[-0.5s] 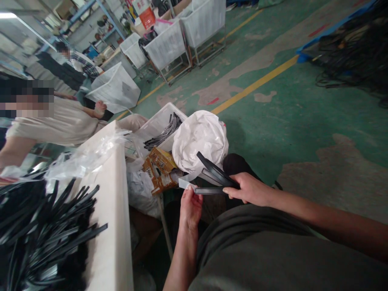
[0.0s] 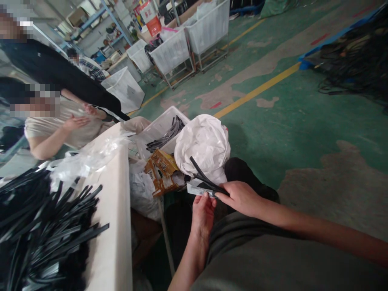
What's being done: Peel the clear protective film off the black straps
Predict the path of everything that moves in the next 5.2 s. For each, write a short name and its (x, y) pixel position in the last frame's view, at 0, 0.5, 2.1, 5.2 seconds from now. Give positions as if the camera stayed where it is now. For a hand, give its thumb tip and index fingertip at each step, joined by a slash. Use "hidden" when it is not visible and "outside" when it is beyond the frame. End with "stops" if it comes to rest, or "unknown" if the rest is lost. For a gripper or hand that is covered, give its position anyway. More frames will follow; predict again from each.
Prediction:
bunch of black straps: (212, 186) (211, 192) (217, 200) hidden
clear plastic film sleeve: (198, 189) (188, 190) (191, 203) hidden
left hand: (205, 191)/(204, 192) (202, 198)/(200, 195) (204, 207)/(202, 210) unknown
right hand: (219, 192)/(224, 196) (221, 197)/(226, 205) (229, 204)/(231, 207) unknown

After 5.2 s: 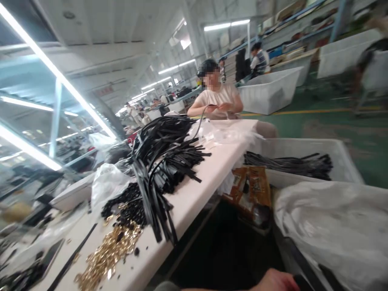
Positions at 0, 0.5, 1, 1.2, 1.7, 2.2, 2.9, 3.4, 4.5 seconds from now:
clear plastic film sleeve: hidden hidden hidden hidden hidden hidden (305, 227) (320, 227) outside

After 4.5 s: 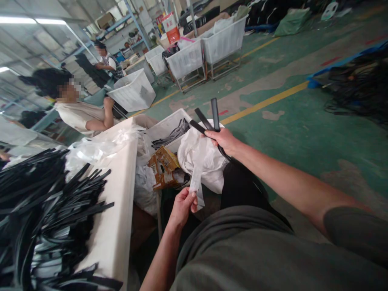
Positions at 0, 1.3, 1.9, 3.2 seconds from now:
bunch of black straps: (211, 128) (193, 173) (202, 169) (194, 182)
clear plastic film sleeve: (197, 174) (188, 185) (189, 182) (173, 180)
left hand: (195, 193)/(194, 196) (172, 171)/(172, 172) (169, 176)/(170, 177) (165, 180)/(168, 178)
right hand: (204, 132)/(203, 136) (193, 176)/(191, 185) (201, 173)/(207, 179) (196, 189)/(201, 193)

